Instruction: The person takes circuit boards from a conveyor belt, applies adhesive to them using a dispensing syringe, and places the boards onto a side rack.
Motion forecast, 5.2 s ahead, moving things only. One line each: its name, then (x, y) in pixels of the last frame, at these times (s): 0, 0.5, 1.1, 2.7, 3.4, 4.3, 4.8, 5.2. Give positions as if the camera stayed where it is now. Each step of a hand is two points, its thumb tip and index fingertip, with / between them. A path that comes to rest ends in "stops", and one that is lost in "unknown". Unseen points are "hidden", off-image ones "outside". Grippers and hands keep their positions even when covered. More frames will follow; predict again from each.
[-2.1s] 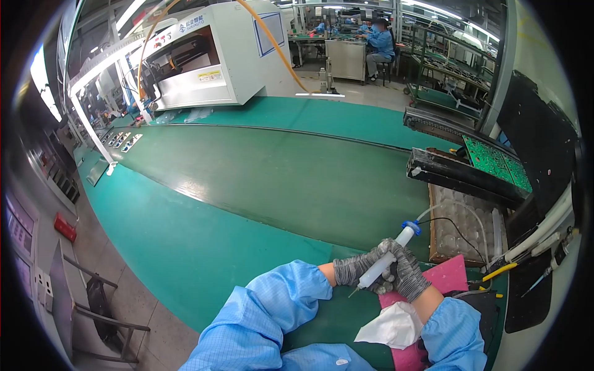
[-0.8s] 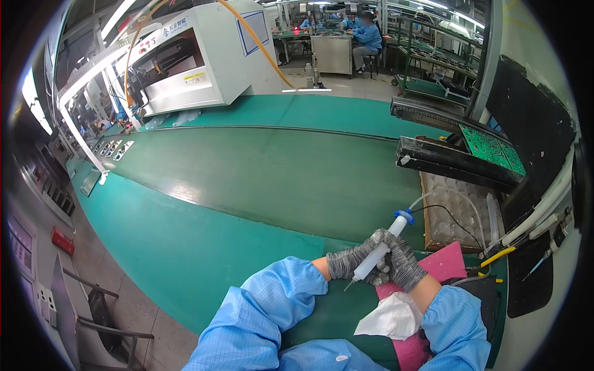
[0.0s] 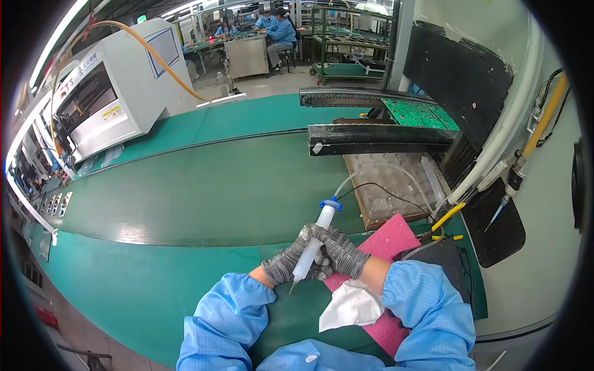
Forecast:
white dispensing syringe with blue cap: (315, 242) (315, 243) (326, 229) hidden (323, 228) (319, 237) (321, 231) (323, 227)
left hand: (303, 227)/(325, 253) (302, 227)/(324, 254) (238, 321)/(171, 302) unknown
right hand: (315, 228)/(312, 238) (315, 227)/(311, 236) (327, 210)/(321, 217) unknown

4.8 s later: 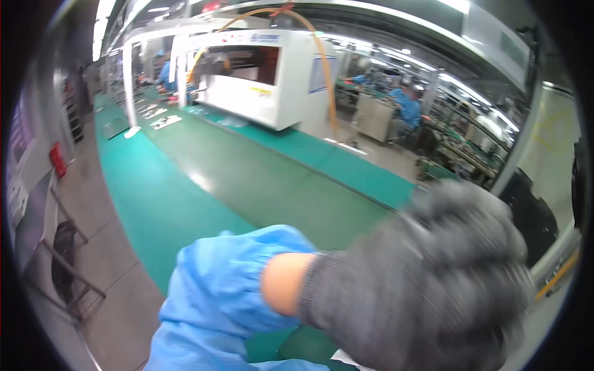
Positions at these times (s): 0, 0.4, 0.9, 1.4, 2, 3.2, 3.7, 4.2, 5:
white dispensing syringe with blue cap: (386, 290) (390, 287) (386, 293) (373, 297) stops
left hand: (400, 327)/(432, 313) (408, 325)/(431, 315) (380, 273)/(390, 293) (372, 283)/(376, 306) (375, 287)/(375, 307) (370, 281)/(372, 308) (374, 281)/(378, 305) (370, 281)/(375, 308) (375, 285)/(377, 304)

